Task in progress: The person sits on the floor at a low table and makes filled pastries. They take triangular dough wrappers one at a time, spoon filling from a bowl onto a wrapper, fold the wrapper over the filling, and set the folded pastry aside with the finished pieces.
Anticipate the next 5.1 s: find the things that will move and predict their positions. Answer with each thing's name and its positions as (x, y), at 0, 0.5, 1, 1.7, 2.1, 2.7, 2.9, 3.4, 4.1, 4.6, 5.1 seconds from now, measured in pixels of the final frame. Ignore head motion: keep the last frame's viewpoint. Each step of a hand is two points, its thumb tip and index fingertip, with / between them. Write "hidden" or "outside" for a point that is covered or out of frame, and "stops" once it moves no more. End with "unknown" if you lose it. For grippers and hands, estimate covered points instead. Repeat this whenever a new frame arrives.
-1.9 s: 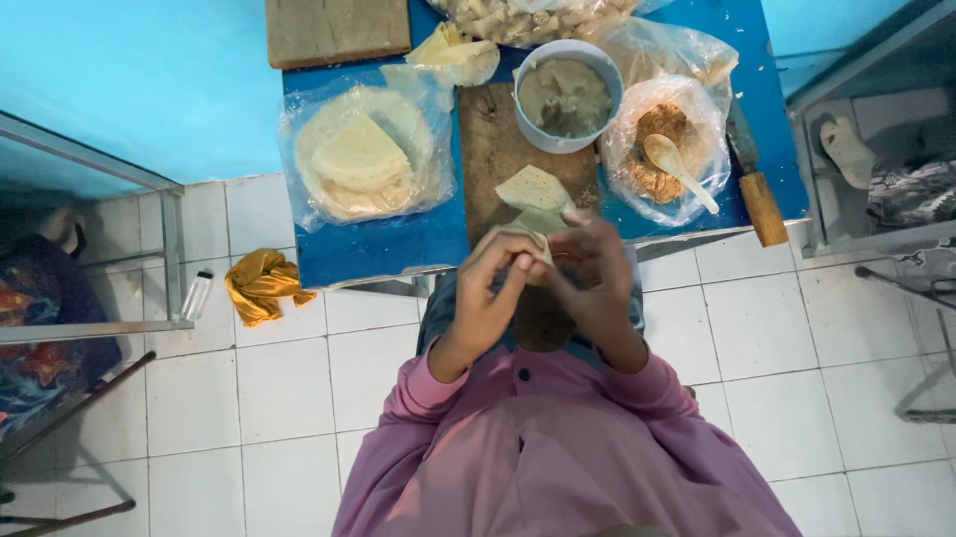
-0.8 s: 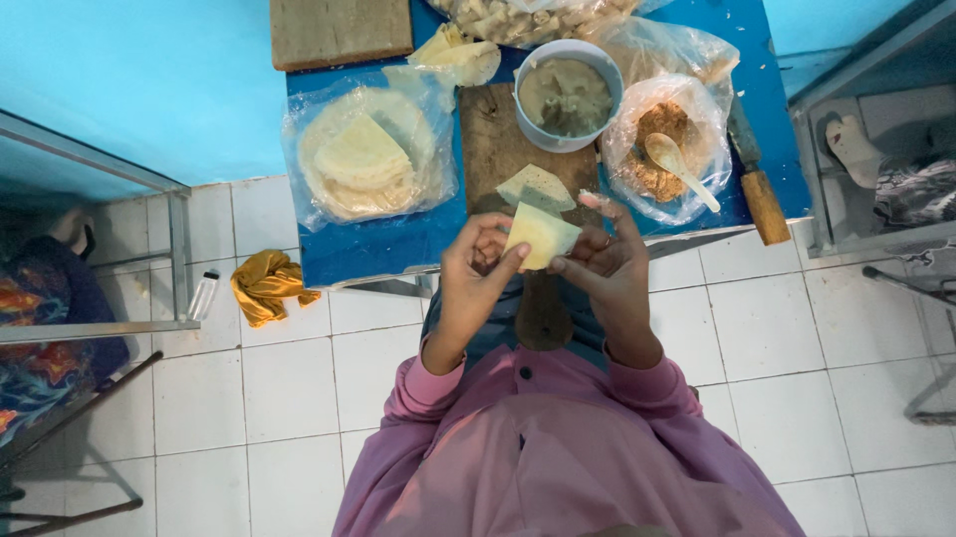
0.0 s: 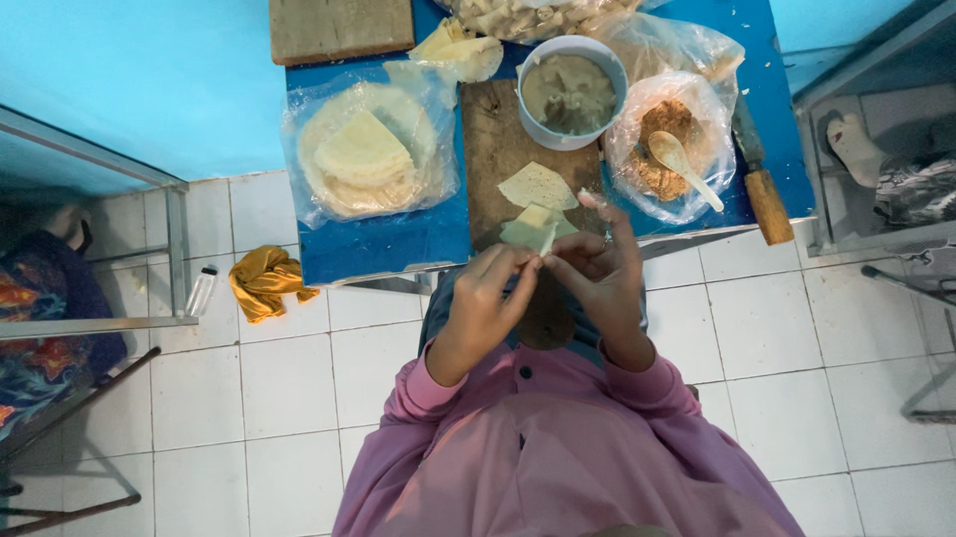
triangular dough wrapper: (545, 237) (538, 252) (497, 251) (563, 249) (616, 212) (588, 235) (547, 248) (542, 257) (487, 207) hidden hidden
small bunch of dough wrappers: (532, 230) (527, 248) (489, 275) (481, 258) (541, 223) (474, 211) (442, 207) stops
left hand: (534, 267)/(528, 262) (528, 273)/(528, 269) (471, 254)/(475, 255) (452, 259)/(446, 248) (530, 227)/(510, 205) (454, 203)/(451, 184) (516, 242)/(500, 196) (531, 252)/(529, 240) (471, 223)/(479, 183) (509, 198)/(507, 175) (520, 184)/(513, 170)
right hand: (552, 265)/(588, 201) (540, 282)/(579, 212) (509, 277)/(540, 209) (579, 247)/(616, 207) (634, 208)/(671, 174) (606, 223)/(633, 189) (564, 242)/(580, 199) (562, 255)/(583, 205) (559, 197)/(555, 145) (580, 190)/(590, 143) (571, 196)/(578, 158)

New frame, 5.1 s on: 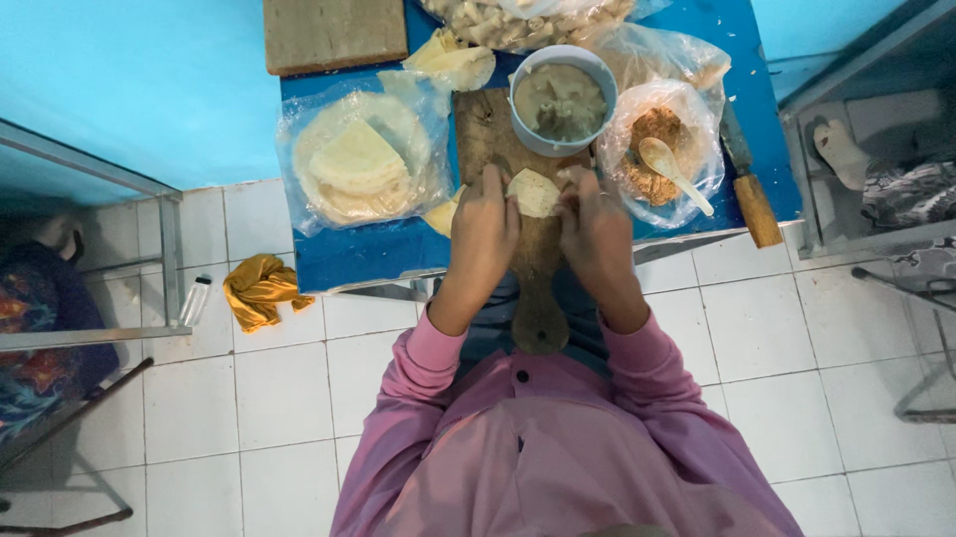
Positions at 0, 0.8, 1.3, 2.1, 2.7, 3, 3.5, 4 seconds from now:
white plastic spoon: (671, 172) (671, 172) (671, 172) (671, 172) (671, 172) (671, 172) (666, 153) (666, 157)
triangular dough wrapper: (533, 192) (527, 234) (527, 234) (527, 234) (515, 229) stops
left hand: (512, 197)/(505, 184) (503, 245)/(499, 225) (499, 245)/(497, 226) (495, 248)/(493, 229) (492, 251)/(502, 227) (490, 247)/(498, 222) (489, 244)/(492, 216) (488, 244)/(489, 219)
right hand: (561, 207)/(567, 172) (543, 173)/(547, 150) (552, 159)/(545, 152) (545, 216)/(537, 195) (545, 227)/(520, 207) (608, 192)/(593, 167) (683, 169)/(703, 140) (692, 165)/(720, 140)

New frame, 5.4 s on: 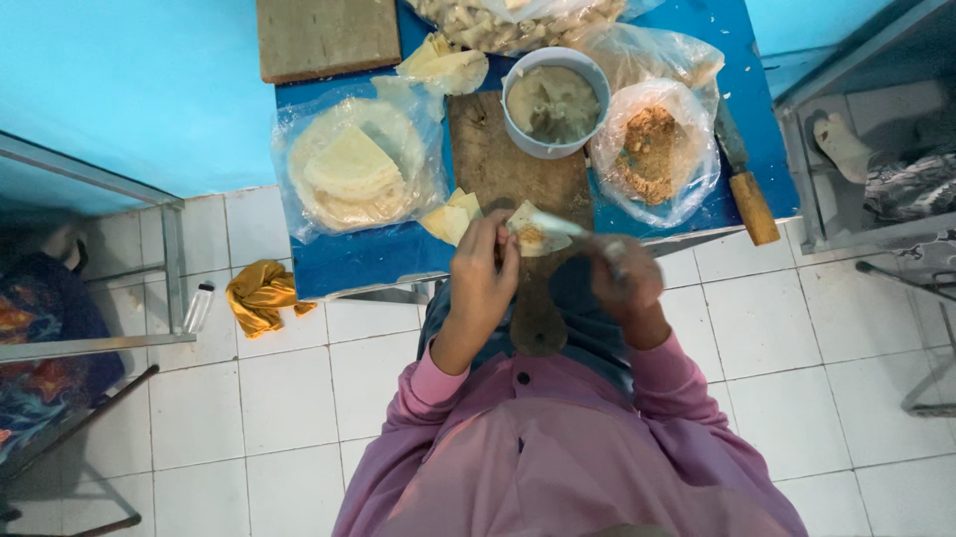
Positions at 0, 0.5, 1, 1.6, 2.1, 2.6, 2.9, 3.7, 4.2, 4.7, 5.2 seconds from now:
white plastic spoon: (565, 227) (670, 173) stops
triangular dough wrapper: (535, 231) (537, 230) (533, 229) (524, 220) (527, 217) (528, 214) (526, 218) (523, 207) (542, 219) (572, 76) (574, 76)
triangular dough wrapper: (451, 218) (451, 218) (451, 218) (451, 218) (451, 218) (451, 218) (451, 218) (451, 218) (472, 222) (477, 225) (481, 224)
left hand: (512, 237)/(510, 215) (516, 242)/(523, 220) (522, 246)/(526, 234) (520, 247)/(522, 234) (520, 245)/(524, 232) (522, 246)/(522, 233) (521, 234)/(523, 226) (510, 218)/(517, 198) (452, 213)/(465, 182) (467, 197)/(465, 188) (467, 196)/(464, 191)
right hand: (597, 240)/(621, 240) (576, 236)/(595, 209) (559, 239)/(586, 185) (539, 261)/(547, 209) (538, 247)/(540, 193) (539, 243)/(535, 202) (537, 231)/(544, 166) (536, 212)/(535, 176) (547, 230)/(515, 161) (628, 97)/(664, 30) (606, 98)/(588, 55)

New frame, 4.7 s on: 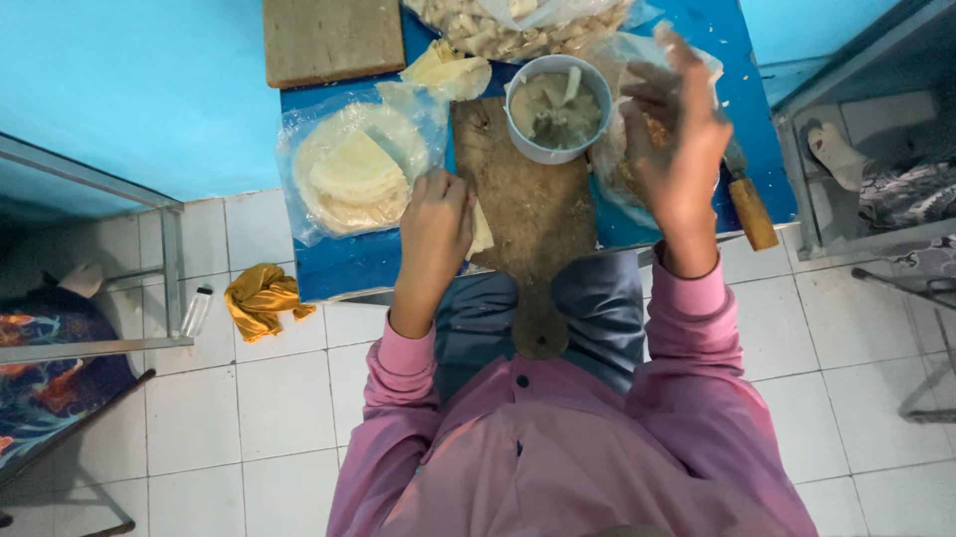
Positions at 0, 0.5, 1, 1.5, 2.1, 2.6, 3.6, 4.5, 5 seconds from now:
white plastic spoon: (668, 178) (668, 178) (668, 178) (668, 178) (678, 181) (679, 182) (551, 219) (656, 162) (656, 162)
triangular dough wrapper: (478, 228) (481, 227) (492, 203) (543, 231) (575, 225) (534, 228) stops
left hand: (468, 201)/(466, 192) (468, 200)/(466, 195) (470, 184)/(469, 178) (536, 242)/(550, 187) (558, 219)/(561, 166) (512, 241)/(502, 188) (504, 231)/(491, 193) (511, 233)/(504, 200) (511, 234)/(506, 203)
right hand: (627, 104)/(662, 39) (605, 105)/(588, 63) (575, 97)/(558, 32) (692, 23)/outside (697, 192)/(720, 167) (691, 182)/(715, 164) (584, 236)/(605, 226) (582, 188)/(594, 146) (566, 165)/(560, 147)

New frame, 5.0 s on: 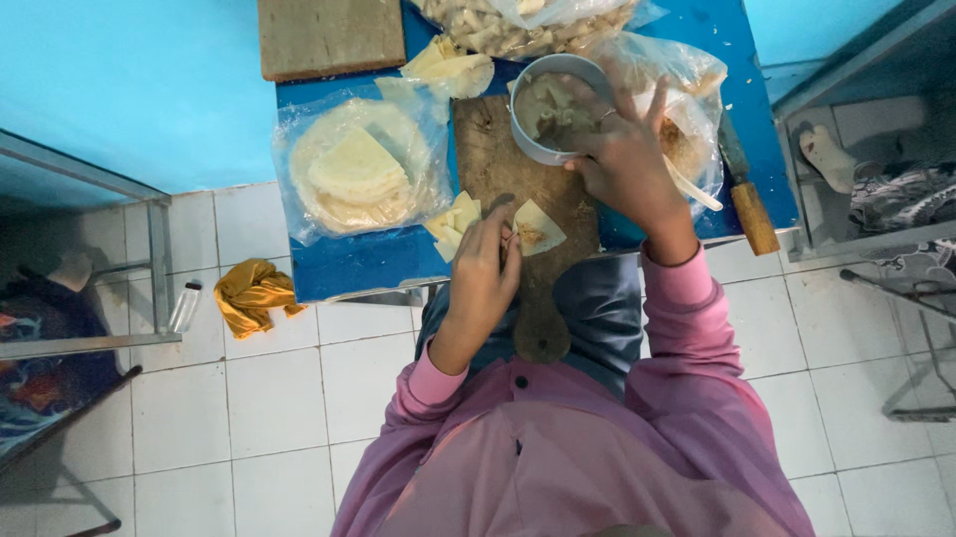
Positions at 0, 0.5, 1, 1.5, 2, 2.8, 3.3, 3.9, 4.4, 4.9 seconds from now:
left hand: (514, 239)/(509, 208) (515, 238)/(510, 206) (508, 239)/(508, 207) (508, 238)/(505, 204) (508, 240)/(514, 214) (518, 245)/(524, 225) (516, 259)/(522, 238) (515, 237)/(518, 227) (515, 243)/(521, 231) (516, 223)/(518, 218)
right hand: (570, 168)/(565, 150) (566, 175)/(584, 138) (537, 254)/(532, 204) (537, 254)/(540, 205) (559, 245)/(573, 209) (538, 245)/(554, 213) (537, 251)/(529, 219) (536, 236)/(544, 182) (535, 238)/(538, 192) (537, 229)/(540, 183)

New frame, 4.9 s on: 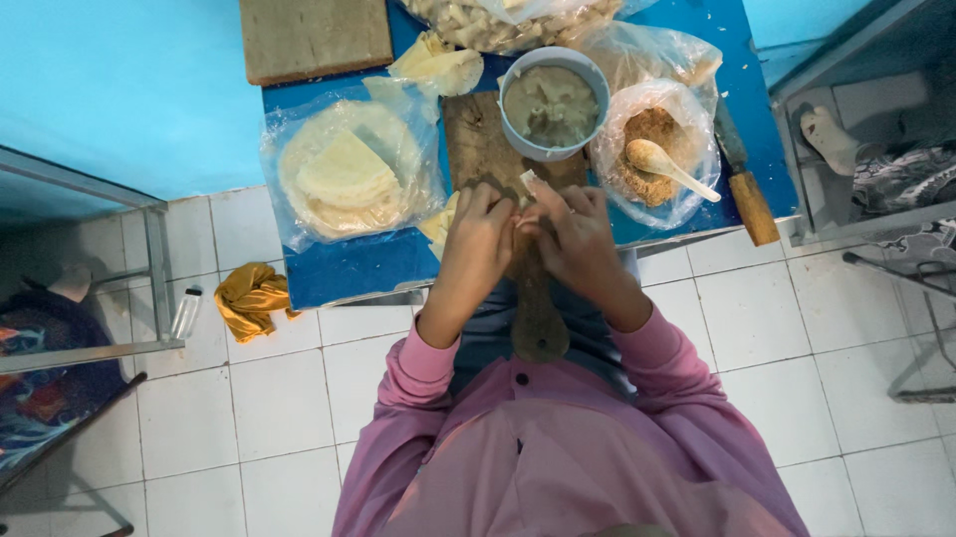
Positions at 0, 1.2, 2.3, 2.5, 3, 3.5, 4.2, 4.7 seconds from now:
white plastic spoon: (668, 167) (668, 167) (668, 167) (668, 167) (668, 167) (668, 167) (691, 143) (674, 159)
triangular dough wrapper: hidden (468, 225) (549, 250) (555, 243) (526, 242) stops
left hand: (509, 221)/(511, 216) (445, 217)/(448, 194) (542, 261)/(555, 226) (537, 246)/(544, 205) (508, 249)/(503, 210) (506, 253)/(497, 217) (504, 253)/(503, 231) (502, 254)/(499, 230)
right hand: (531, 226)/(532, 179) (576, 167)/(558, 86) (576, 169)/(578, 121) (591, 199)/(586, 168) (543, 253)/(542, 221) (558, 257)/(558, 215) (711, 164)/(731, 135) (694, 154)/(718, 129)

